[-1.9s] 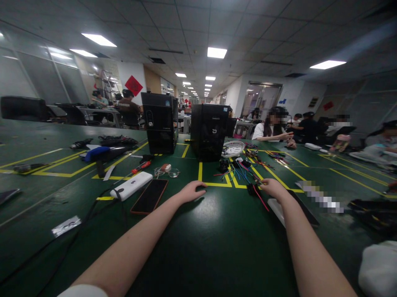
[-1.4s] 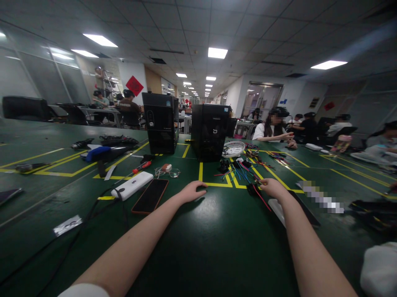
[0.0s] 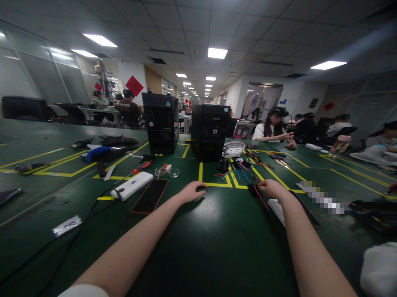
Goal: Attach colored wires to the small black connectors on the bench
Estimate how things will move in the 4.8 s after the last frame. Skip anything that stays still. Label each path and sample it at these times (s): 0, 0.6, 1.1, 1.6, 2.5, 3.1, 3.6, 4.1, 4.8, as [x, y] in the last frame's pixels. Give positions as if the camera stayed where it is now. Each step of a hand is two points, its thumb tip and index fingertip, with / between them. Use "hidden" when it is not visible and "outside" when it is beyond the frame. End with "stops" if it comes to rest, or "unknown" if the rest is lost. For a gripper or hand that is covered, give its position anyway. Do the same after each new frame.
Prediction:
black connector with colored wires: [253, 189] [251, 188] [200, 192] [201, 193] [202, 190] [202, 192] [201, 190] stops
left hand: [206, 192]/[208, 188] [206, 191]/[208, 187] [198, 180]/[202, 180] [197, 180]/[202, 177] [200, 182]/[203, 181] [202, 185]/[205, 180] [205, 197]/[207, 188] stops
right hand: [260, 187]/[257, 188] [252, 189]/[252, 193] [203, 200]/[200, 187] [203, 200]/[200, 188] [208, 195]/[202, 187] [207, 193]/[204, 190] stops

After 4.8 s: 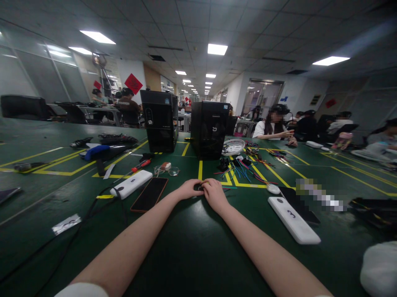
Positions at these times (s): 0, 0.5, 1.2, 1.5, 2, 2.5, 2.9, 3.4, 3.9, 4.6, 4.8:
right hand: [205, 189]/[201, 187] [205, 188]/[202, 188] [200, 198]/[196, 198] [205, 189]/[203, 188] [210, 186]/[207, 188] [202, 194]/[200, 193] [204, 186]/[202, 182] [204, 183]/[202, 183] [204, 183]/[202, 183] [207, 199]/[204, 197] [209, 202]/[206, 198]

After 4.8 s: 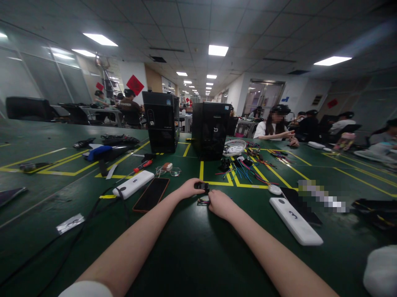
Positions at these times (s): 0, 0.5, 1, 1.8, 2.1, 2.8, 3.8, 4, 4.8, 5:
black connector with colored wires: [202, 188] [203, 187] [210, 190] [254, 188] [252, 188] [250, 187] [254, 190] stops
right hand: [211, 202]/[208, 198] [210, 190]/[209, 187] [215, 192]/[217, 188] [259, 181]/[259, 181] [257, 185]/[256, 181] [253, 186]/[251, 181] [261, 188]/[258, 184] [261, 188]/[258, 184] [265, 186]/[261, 183] [264, 190]/[259, 187]

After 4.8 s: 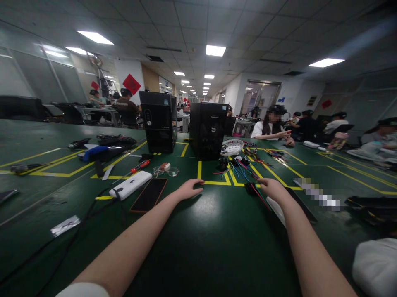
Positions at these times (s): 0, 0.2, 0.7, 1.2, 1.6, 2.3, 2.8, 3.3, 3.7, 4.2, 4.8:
black connector with colored wires: [251, 188] [251, 189] [250, 188] [219, 185] [196, 184] [198, 187] [200, 187] [197, 185] [201, 187] [201, 187] [198, 185]
right hand: [261, 184]/[257, 181] [260, 188]/[255, 185] [255, 191]/[252, 190] [227, 188]/[222, 184] [204, 189]/[200, 185] [203, 188]/[200, 187] [207, 183]/[205, 183] [200, 195]/[200, 196] [208, 185]/[206, 182] [208, 186]/[207, 187] [205, 189]/[204, 189]

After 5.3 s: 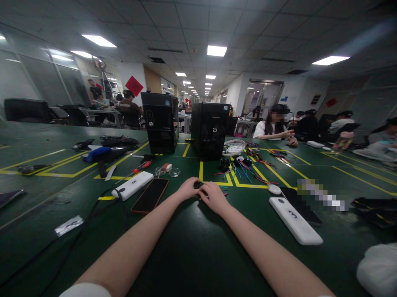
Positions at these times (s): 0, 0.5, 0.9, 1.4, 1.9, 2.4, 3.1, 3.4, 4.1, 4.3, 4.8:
black connector with colored wires: [198, 186] [200, 189] [201, 189] [199, 187] [200, 187] [202, 187] [203, 189] [203, 187] [205, 190] stops
left hand: [202, 189]/[202, 185] [205, 194]/[205, 188] [207, 195]/[205, 189] [203, 190]/[203, 184] [202, 189]/[203, 182] [203, 188]/[203, 180] [201, 180]/[203, 178] [198, 177]/[202, 176] stops
right hand: [201, 193]/[201, 193] [206, 188]/[206, 188] [207, 187]/[207, 187] [204, 189]/[203, 189] [206, 200]/[204, 199] [215, 207]/[210, 198] [215, 192]/[215, 191] [213, 186]/[213, 184] [209, 193]/[209, 186] [211, 192]/[214, 189] [211, 194]/[209, 186]

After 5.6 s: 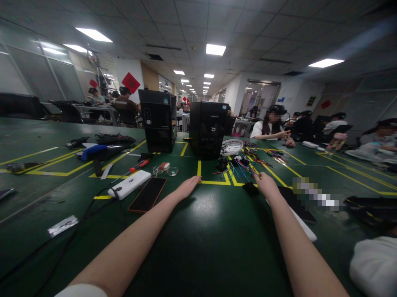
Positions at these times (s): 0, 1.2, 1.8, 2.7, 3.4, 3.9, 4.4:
right hand: [254, 175]/[256, 178] [255, 189]/[250, 184] [252, 187]/[250, 184] [259, 185]/[255, 184] [260, 191]/[256, 190] [262, 192]/[258, 191] [264, 193]/[257, 189]

